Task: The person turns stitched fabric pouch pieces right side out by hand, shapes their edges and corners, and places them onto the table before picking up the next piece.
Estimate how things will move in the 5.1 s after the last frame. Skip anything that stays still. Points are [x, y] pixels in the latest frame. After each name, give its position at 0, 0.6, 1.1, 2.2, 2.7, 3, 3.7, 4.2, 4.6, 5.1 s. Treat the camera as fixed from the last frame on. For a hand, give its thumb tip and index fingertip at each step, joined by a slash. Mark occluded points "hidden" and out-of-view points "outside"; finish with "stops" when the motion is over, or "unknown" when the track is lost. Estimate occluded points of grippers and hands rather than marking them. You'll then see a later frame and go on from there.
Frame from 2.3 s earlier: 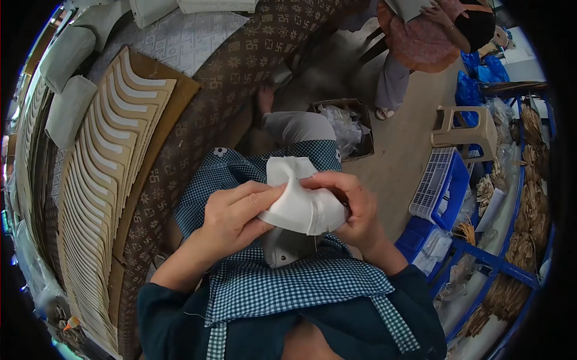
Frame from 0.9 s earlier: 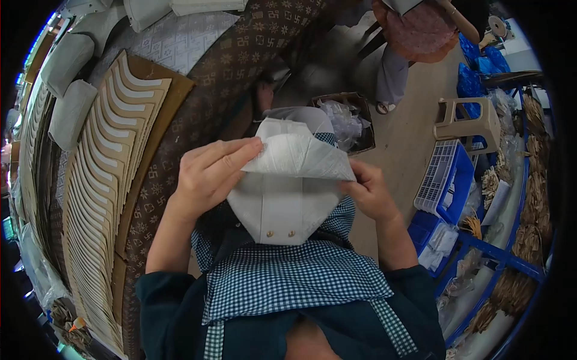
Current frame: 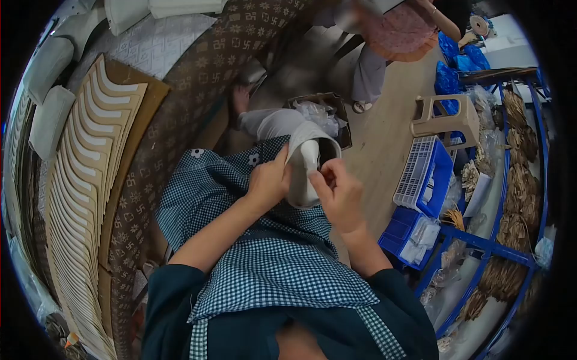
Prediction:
white fabric pouch: [311, 164] [309, 165] [306, 163] [303, 169] [305, 167] [309, 167] [346, 170] [326, 202] [316, 204] [316, 219]
left hand: [289, 167]/[285, 144] [280, 186]/[280, 152] [288, 190]/[301, 158] [300, 200]/[313, 175] [301, 199]/[315, 176] [302, 195]/[316, 172] [327, 182]/[328, 120] [315, 235]/[283, 125] [309, 252]/[252, 136] [311, 262]/[258, 154]
right hand: [313, 175]/[323, 173] [275, 178]/[277, 166] [279, 174]/[272, 163] [264, 190]/[259, 171] [267, 184]/[262, 167] [271, 184]/[266, 167] [306, 163]/[295, 144] [287, 189]/[280, 165] [269, 184]/[265, 160] [269, 197]/[265, 173]

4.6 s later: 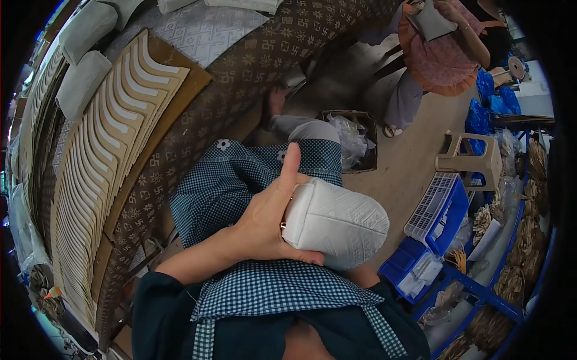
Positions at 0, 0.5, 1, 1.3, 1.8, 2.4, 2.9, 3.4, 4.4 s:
white fabric pouch: [335, 223] [332, 238] [334, 239] [336, 243] [305, 204] [270, 185] hidden hidden hidden
white fabric pouch: [243, 4] [243, 4] [243, 4] [243, 4] [243, 4] [243, 4] [243, 4] outside [349, 169]
left hand: [319, 268]/[290, 146] [318, 278]/[293, 165] [318, 282]/[289, 175] [318, 282]/[296, 182] [279, 222]/[272, 158] [232, 184]/[218, 143] unknown
right hand: [293, 193]/[294, 169] [290, 206]/[291, 182] [294, 197]/[293, 173] [297, 211]/[296, 187] [305, 189]/[290, 173] [329, 233]/[339, 226] [366, 182]/[361, 185] [320, 188]/[321, 186] [366, 199]/[393, 166]

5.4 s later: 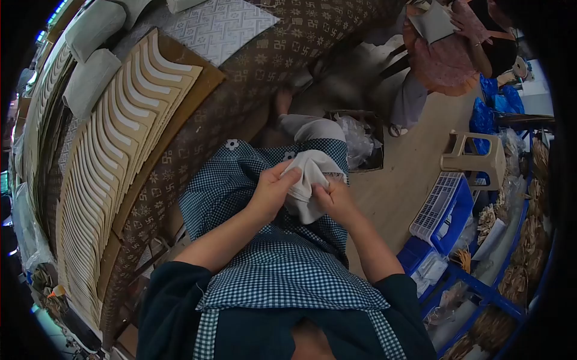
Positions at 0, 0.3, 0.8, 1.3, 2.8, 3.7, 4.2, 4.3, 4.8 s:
white fabric pouch: [311, 183] [317, 173] [320, 160] [318, 177] [324, 175] [311, 180] stops
stack of tan curved fabric panels: [126, 121] [126, 121] [126, 121] [126, 121] [126, 121] [126, 121] [100, 150] [93, 152] [97, 157]
left hand: [298, 170]/[305, 163] [320, 191]/[326, 173] [302, 173]/[298, 174] [312, 191]/[298, 189] [325, 168]/[321, 156] [198, 87]/[188, 76] [118, 80]/[126, 81] [100, 92]/[107, 86] [93, 113]/[99, 101]
right hand: [312, 186]/[310, 185] [299, 186]/[297, 178] [325, 154]/[318, 160] [322, 155]/[319, 159] [297, 177]/[302, 166] [299, 172]/[302, 160] stops

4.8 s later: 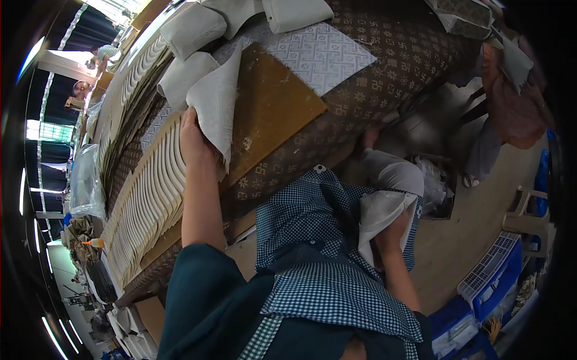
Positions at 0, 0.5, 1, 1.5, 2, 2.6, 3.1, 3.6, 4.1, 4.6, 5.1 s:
white fabric pouch: [382, 218] [388, 220] [393, 223] [440, 248] [400, 257] [395, 215] [384, 191] [371, 210] [375, 209] [395, 207] [427, 163]
stack of tan curved fabric panels: [188, 148] [231, 126] stops
left hand: [192, 109]/[199, 100] [355, 212]/[355, 196] [399, 255]/[411, 239] [421, 266]/[438, 256] [400, 199]/[401, 211] [367, 182]/[376, 191] [351, 165]/[350, 181] [372, 172]/[364, 174] [368, 183]/[387, 176] [394, 165]/[386, 144] [390, 166]/[397, 171]
right hand: [374, 210]/[381, 199] [376, 222]/[381, 208] [383, 225]/[384, 208] [397, 239]/[401, 221] [396, 237]/[400, 218] [411, 210]/[399, 191] [419, 233]/[427, 211] [384, 225]/[388, 216] [378, 223]/[385, 220] [404, 232]/[409, 232] [432, 197]/[430, 196]

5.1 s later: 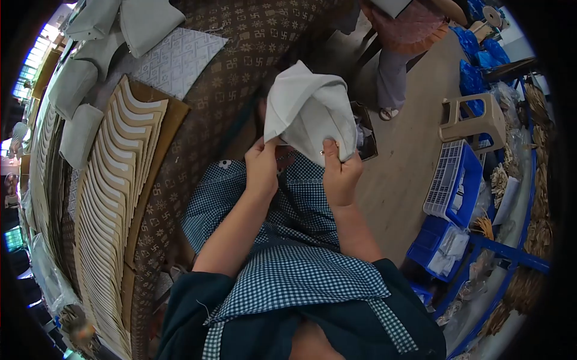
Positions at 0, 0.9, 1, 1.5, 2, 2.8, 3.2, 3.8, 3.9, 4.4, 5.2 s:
white fabric pouch: [309, 112] [313, 179] [316, 180] [316, 203] [328, 156] [314, 162] [291, 188] [287, 208] [288, 202] [286, 189] [305, 167]
left hand: [273, 132]/[284, 135] [289, 165]/[287, 161] [288, 166]/[286, 162] [304, 182]/[301, 182] [313, 170]/[295, 135] [291, 155]/[262, 117] [283, 191]/[290, 167] [278, 205]/[275, 199] [283, 193]/[279, 179] [272, 189]/[273, 160] [288, 169]/[292, 168]
right hand: [327, 142]/[326, 142] [325, 214]/[327, 190] [343, 194]/[344, 173] [326, 182]/[325, 179] [347, 182]/[355, 157] [355, 181]/[355, 166] [301, 188]/[309, 157] [307, 199]/[307, 201] [308, 178]/[306, 189] [304, 174]/[313, 153] [321, 199]/[312, 183]

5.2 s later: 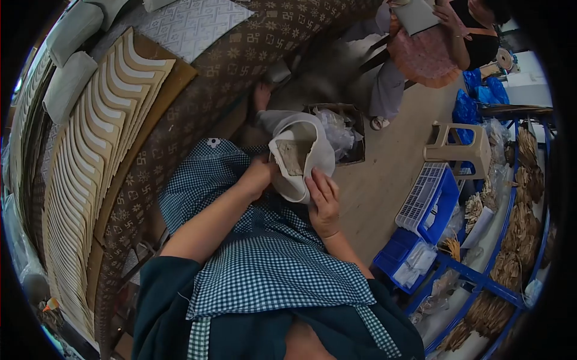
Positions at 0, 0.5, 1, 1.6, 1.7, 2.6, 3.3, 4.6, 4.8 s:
white fabric pouch: [301, 160] [309, 166] [318, 163] [325, 173] [325, 176] [322, 178] [331, 180] [341, 227] [335, 223]
left hand: [284, 159]/[287, 158] [284, 170]/[286, 152] [289, 186]/[296, 159] [310, 194]/[326, 165] [312, 204]/[326, 178] [315, 214]/[327, 186] [327, 213]/[344, 191] [320, 273]/[294, 151] [315, 269]/[288, 152]
right hand: [311, 195]/[308, 178] [292, 175]/[303, 173] [289, 178]/[289, 153] [294, 196]/[294, 170] [292, 193]/[293, 166] [287, 185]/[291, 160] [303, 170]/[311, 150] unknown

